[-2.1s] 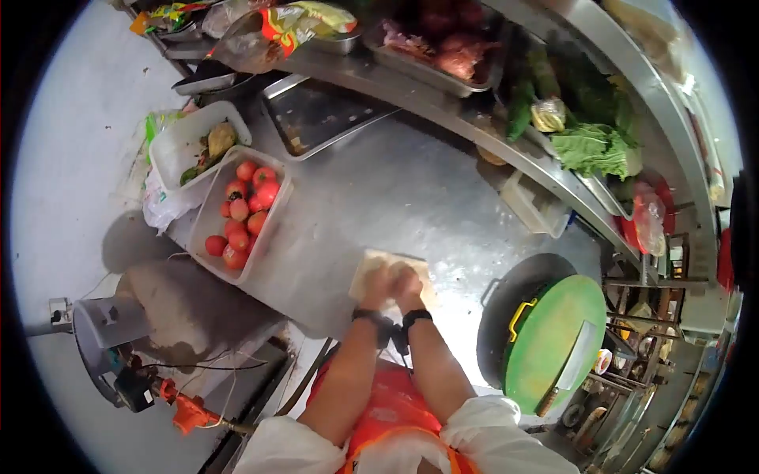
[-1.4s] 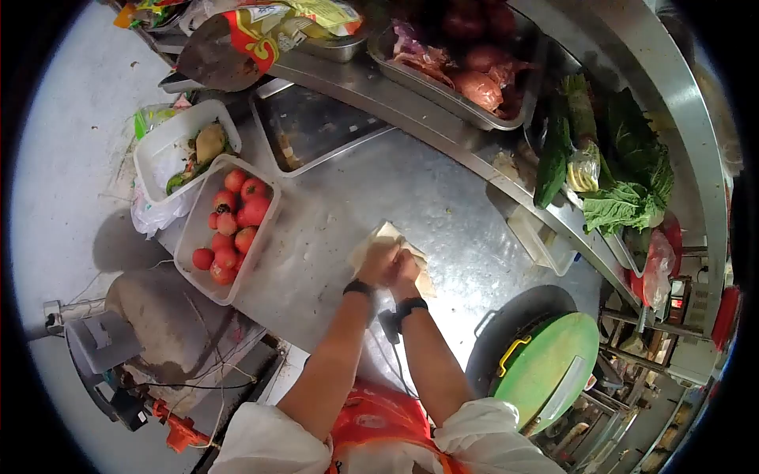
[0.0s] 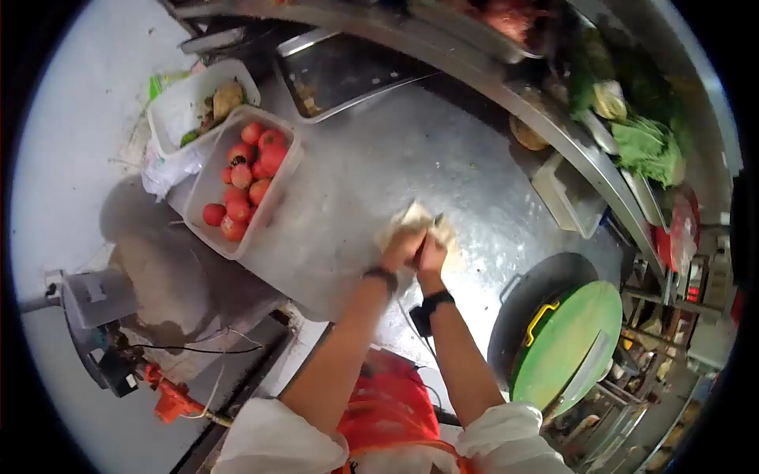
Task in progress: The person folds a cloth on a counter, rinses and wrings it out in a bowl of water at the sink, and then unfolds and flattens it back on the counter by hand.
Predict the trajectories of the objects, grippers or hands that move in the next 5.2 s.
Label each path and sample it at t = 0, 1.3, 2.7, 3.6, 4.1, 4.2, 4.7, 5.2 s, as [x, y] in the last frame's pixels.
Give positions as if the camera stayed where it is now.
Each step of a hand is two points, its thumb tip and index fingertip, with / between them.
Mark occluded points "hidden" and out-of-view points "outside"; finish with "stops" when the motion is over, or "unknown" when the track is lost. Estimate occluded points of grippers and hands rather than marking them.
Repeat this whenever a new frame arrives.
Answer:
cream-colored cleaning cloth: [417, 235] [477, 267] [464, 336] [488, 281] [496, 264] [496, 268] [440, 340] [409, 318]
left hand: [421, 226]/[421, 231] [482, 249]/[475, 265] [469, 335]/[457, 339] [490, 277]/[476, 281] [491, 256]/[486, 267] [496, 264]/[490, 277] [452, 349]/[440, 355] [404, 324]/[401, 335]
right hand: [428, 233]/[418, 241] [481, 257]/[470, 265] [487, 334]/[480, 341] [517, 279]/[509, 284] [519, 261]/[508, 258] [515, 266]/[507, 267] [456, 331]/[440, 334] [410, 309]/[404, 316]

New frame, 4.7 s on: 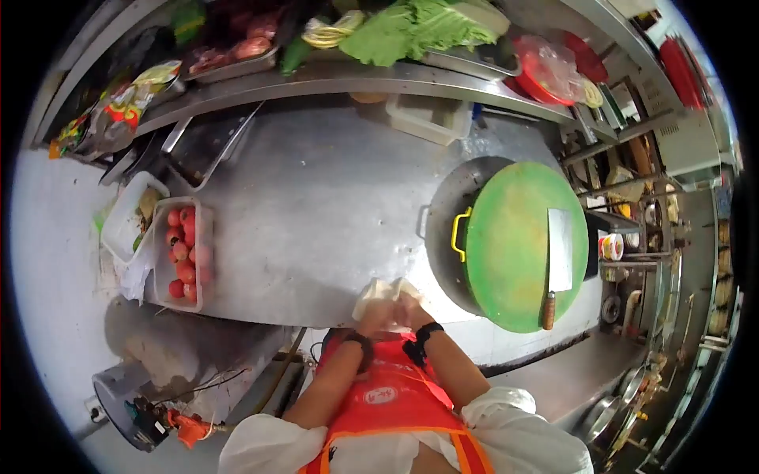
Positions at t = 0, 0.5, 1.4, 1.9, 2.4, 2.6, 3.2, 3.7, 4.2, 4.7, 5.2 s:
cream-colored cleaning cloth: [387, 299] [354, 293] [429, 307] [382, 297] [367, 299] [367, 300] [373, 304] [390, 303] [400, 306] stops
left hand: [398, 300]/[393, 311] [356, 301]/[361, 312] [439, 308]/[433, 321] [380, 296]/[381, 308] [361, 298]/[368, 312] [361, 299]/[368, 314] [369, 306]/[376, 318] [385, 306]/[391, 319] [395, 311]/[401, 322] [397, 309]/[402, 322] [392, 317]/[400, 329]
right hand: [399, 284]/[386, 294] [346, 285]/[346, 294] [457, 315]/[459, 312] [388, 318]/[390, 310] [371, 320]/[378, 311] [374, 321]/[380, 313] [386, 324]/[389, 314] [407, 320]/[413, 312] [416, 325]/[423, 315] stops

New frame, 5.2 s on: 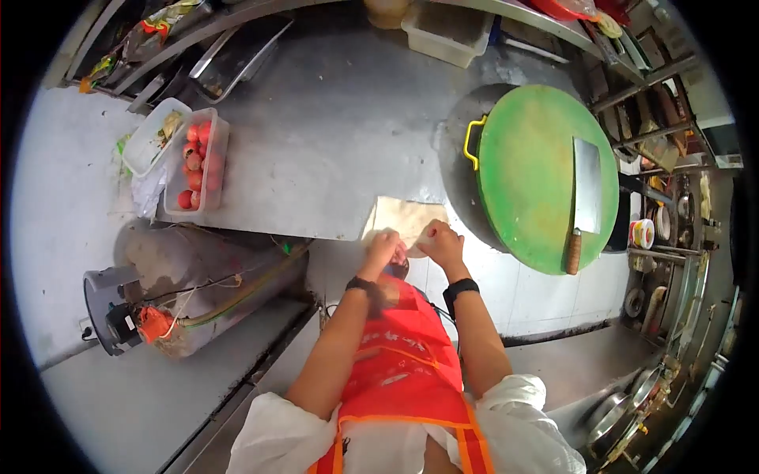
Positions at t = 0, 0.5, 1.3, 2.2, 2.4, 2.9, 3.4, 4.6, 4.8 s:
cream-colored cleaning cloth: [404, 224] [406, 222] [404, 219] [340, 193] [324, 169] [316, 154] [325, 165] [333, 177] [370, 203]
left hand: [396, 233]/[403, 249] [399, 228]/[406, 243] [401, 219]/[408, 236] [335, 198]/[325, 180] [318, 173]/[307, 158] [310, 154]/[295, 142] [330, 166]/[320, 149] [332, 214]/[332, 194] [361, 229]/[361, 215]
right hand: [422, 244]/[431, 234] [426, 243]/[431, 237] [416, 248]/[428, 228] [339, 203]/[337, 188] [329, 183]/[325, 164] [322, 166]/[319, 150] [340, 177]/[343, 162] [353, 184]/[353, 175] [397, 205]/[402, 201]

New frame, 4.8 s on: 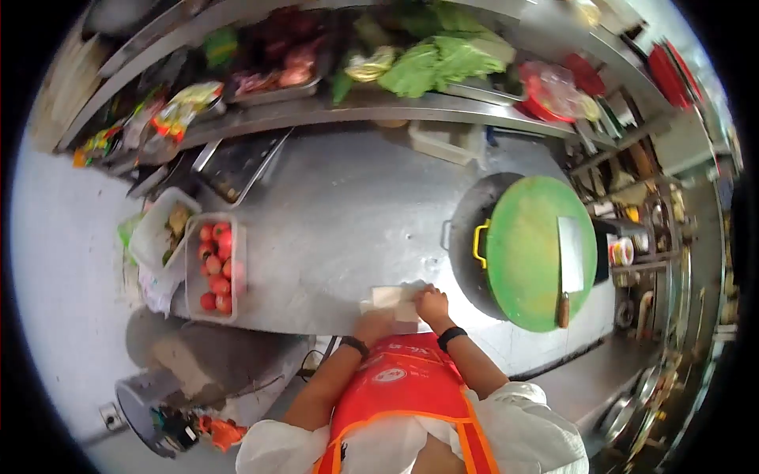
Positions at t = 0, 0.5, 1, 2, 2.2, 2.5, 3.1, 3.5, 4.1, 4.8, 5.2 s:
cream-colored cleaning cloth: [396, 302] [417, 307] [373, 329] [470, 348] [504, 360] [553, 384] [624, 361] [652, 346] [681, 319] [671, 302] [650, 304]
left hand: [393, 326]/[390, 314] [405, 317]/[402, 309] [375, 337]/[367, 327] [477, 358]/[473, 354] [507, 367]/[506, 362] [549, 382]/[547, 376] [629, 351]/[627, 350] [651, 341]/[649, 343] [680, 317]/[680, 317] [681, 289]/[681, 290] [676, 287]/[675, 286]
right hand: [420, 301]/[422, 296] [413, 312]/[417, 315] [369, 329]/[385, 327] [494, 339]/[480, 333] [515, 352]/[506, 345] [561, 382]/[555, 379] [624, 367]/[620, 367] [652, 353]/[651, 353] [683, 321]/[682, 319] [672, 302]/[671, 304] [648, 304]/[647, 302]

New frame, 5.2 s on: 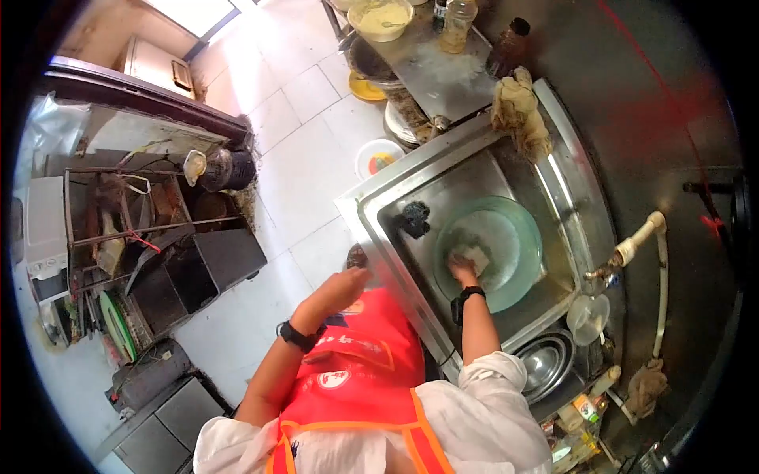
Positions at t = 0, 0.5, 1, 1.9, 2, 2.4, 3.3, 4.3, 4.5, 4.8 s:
cream-colored cleaning cloth: [471, 258] [476, 275] [499, 277] [493, 273] [497, 274] [498, 295] [468, 267] [200, 292] [173, 293] [149, 295]
left hand: [360, 288]/[371, 280] [418, 276]/[432, 266] [494, 276]/[505, 270] [494, 256]/[502, 262] [495, 254]/[506, 261] [504, 291]/[498, 281] [465, 276]/[466, 242] [180, 324]/[186, 321] [172, 337]/[175, 333] [167, 332]/[168, 329]
right hand: [452, 264]/[453, 256] [483, 279]/[482, 274] [512, 288]/[519, 275] [521, 274]/[511, 261] [521, 281]/[501, 264] [534, 287]/[519, 284] [472, 265]/[462, 253] [193, 278]/[188, 272] [163, 278]/[159, 275] [139, 287]/[141, 283]

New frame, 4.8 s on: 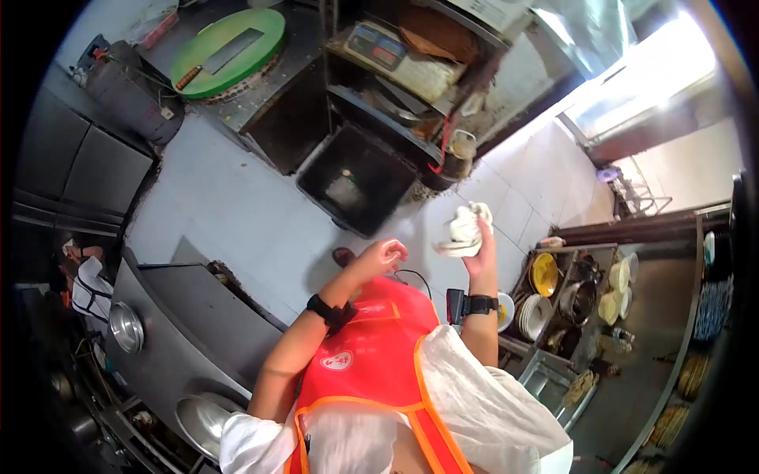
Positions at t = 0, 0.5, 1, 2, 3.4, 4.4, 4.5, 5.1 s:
cream-colored cleaning cloth: [466, 231] [297, 152] [205, 117] [141, 57] [168, 47] [176, 54] [176, 53] [185, 44]
left hand: [399, 255]/[404, 254] [278, 161]/[279, 165] [183, 122]/[183, 129] [136, 65]/[138, 59] [156, 55]/[158, 54] [166, 61]/[168, 57] [165, 61]/[168, 56] [181, 49]/[187, 39]
right hand: [484, 219]/[474, 210] [297, 136]/[297, 137] [204, 106]/[214, 104] [144, 46]/[147, 52] [175, 48]/[179, 41] [166, 67]/[176, 55] [166, 65]/[176, 55] [187, 43]/[198, 37]

